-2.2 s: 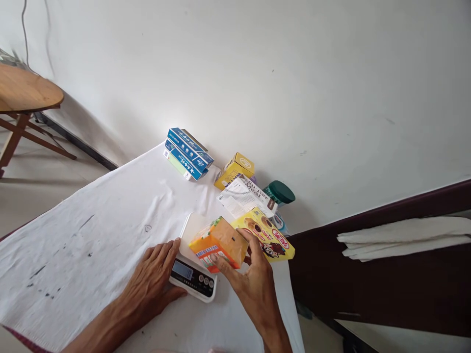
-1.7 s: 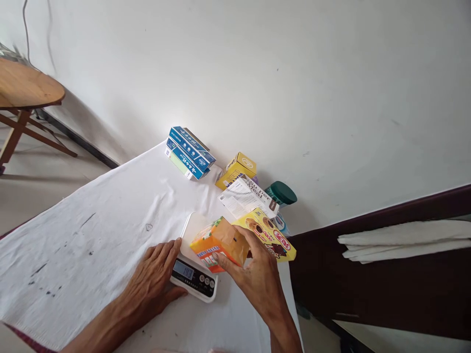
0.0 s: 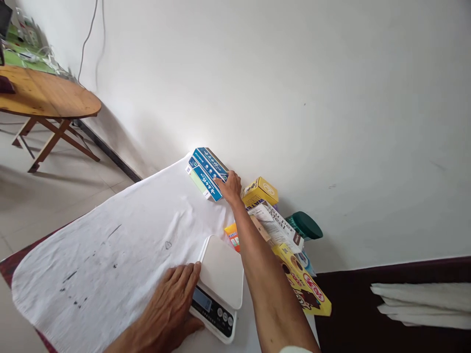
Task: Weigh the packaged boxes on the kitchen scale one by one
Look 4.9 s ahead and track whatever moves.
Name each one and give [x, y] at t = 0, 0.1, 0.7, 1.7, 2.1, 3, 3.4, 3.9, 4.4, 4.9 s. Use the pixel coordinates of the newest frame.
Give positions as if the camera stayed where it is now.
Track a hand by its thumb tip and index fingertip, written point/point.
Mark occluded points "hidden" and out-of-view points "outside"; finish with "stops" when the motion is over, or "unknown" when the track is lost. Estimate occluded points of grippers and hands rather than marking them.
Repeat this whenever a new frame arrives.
blue toothpaste box: [212, 167] [213, 170] [243, 280] [277, 303] [292, 346] hidden hidden outside stops
blue toothpaste box: [205, 178] [205, 178] [205, 178] [205, 178] [205, 178] [206, 172] [214, 192] [204, 237] [223, 239] [229, 237]
right hand: [216, 179]/[224, 174] [221, 183]/[228, 178] [253, 305]/[261, 285] [264, 321]/[277, 300] outside/[297, 348] [209, 184]/[216, 180] [221, 210]/[230, 201] [219, 266]/[230, 245] [235, 257]/[237, 245] [241, 256]/[244, 244]

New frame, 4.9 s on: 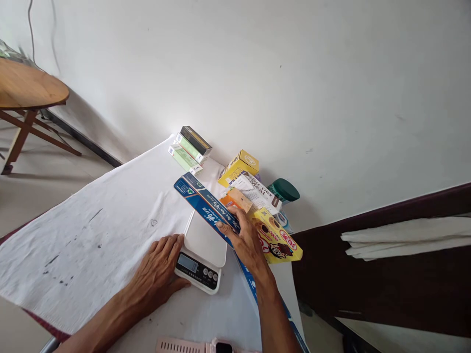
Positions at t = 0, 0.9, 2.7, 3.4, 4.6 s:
blue toothpaste box: [208, 206] [207, 232] [266, 301] stops
light green toothpaste box: [185, 159] [185, 159] [185, 159] [180, 157] [203, 236]
left hand: [192, 278]/[189, 238] [191, 275]/[188, 238] [175, 280]/[176, 240] [179, 285]/[174, 238] [179, 280]/[177, 238]
right hand: [219, 221]/[224, 211] [204, 245]/[216, 230] [214, 241]/[230, 225] [182, 170]/[189, 164] [201, 247]/[218, 225]

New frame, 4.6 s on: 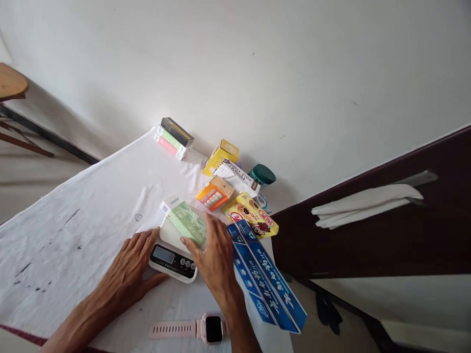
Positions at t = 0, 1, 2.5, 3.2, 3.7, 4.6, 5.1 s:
light green toothpaste box: [188, 224] [272, 258] hidden [272, 258] stops
black and gold box: [177, 131] [177, 131] hidden [162, 132] [181, 217] [236, 269] [230, 273]
left hand: [167, 268]/[163, 229] [167, 268]/[162, 228] [164, 251]/[156, 224] [167, 269]/[164, 227] stops
right hand: [187, 235]/[202, 212] [269, 264]/[295, 247] unknown

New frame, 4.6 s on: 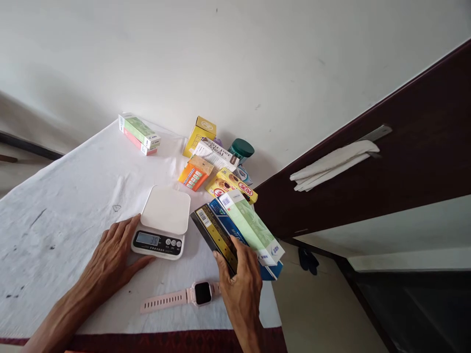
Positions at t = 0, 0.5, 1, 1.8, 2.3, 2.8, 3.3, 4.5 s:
black and gold box: [216, 238] [215, 244] [216, 248] [217, 245] [217, 251] [213, 250] [208, 248] [208, 248]
light green toothpaste box: [140, 129] [140, 129] [140, 129] [140, 129] [140, 129] [138, 133] [155, 162] [221, 238]
left hand: [152, 252]/[143, 217] [153, 251]/[143, 216] [153, 252]/[143, 216] [153, 251]/[144, 216] [152, 251]/[141, 216] [155, 253]/[129, 212] [155, 252]/[136, 213] [152, 251]/[143, 217]
right hand: [216, 251]/[230, 233] [218, 260]/[227, 244] [217, 264]/[228, 245] [215, 254]/[226, 240] [205, 241]/[216, 223] [134, 136]/[142, 131] [150, 168]/[162, 159] [219, 254]/[233, 232]

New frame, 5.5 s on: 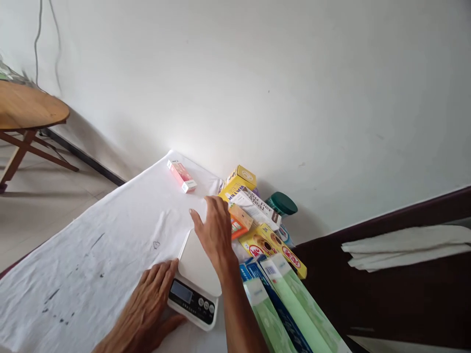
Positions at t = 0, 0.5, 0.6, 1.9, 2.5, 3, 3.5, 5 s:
pink toothpaste box: [181, 176] [179, 174] [182, 175] [218, 256] [291, 338] [291, 339] [213, 271] hidden
left hand: [184, 311]/[179, 263] [184, 314]/[177, 258] [184, 311]/[178, 259] [179, 299]/[179, 257] [182, 311]/[181, 263] [186, 316]/[181, 265] stops
right hand: [195, 209]/[202, 199] [183, 183]/[187, 180] [187, 186]/[191, 181] [227, 282]/[241, 261] outside/[320, 352] outside/[317, 345] [218, 293]/[232, 269] unknown

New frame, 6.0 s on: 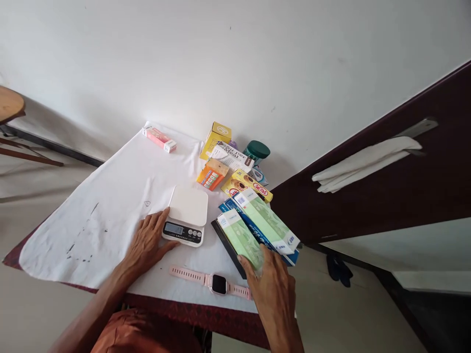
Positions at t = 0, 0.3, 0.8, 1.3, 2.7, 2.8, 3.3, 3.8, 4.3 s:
black and gold box: [226, 245] [226, 245] [226, 245] [226, 245] [226, 245] [226, 245] [232, 239] [187, 196] [189, 195]
light green toothpaste box: [243, 242] [227, 225] [194, 199] [187, 193] [159, 129] stops
right hand: [245, 254]/[258, 243] [227, 237]/[241, 224] [199, 207]/[212, 189] [194, 201]/[200, 188] [182, 185]/[188, 172] [210, 209]/[217, 195] [231, 251]/[243, 237] [193, 206]/[198, 195] [199, 212]/[208, 198]

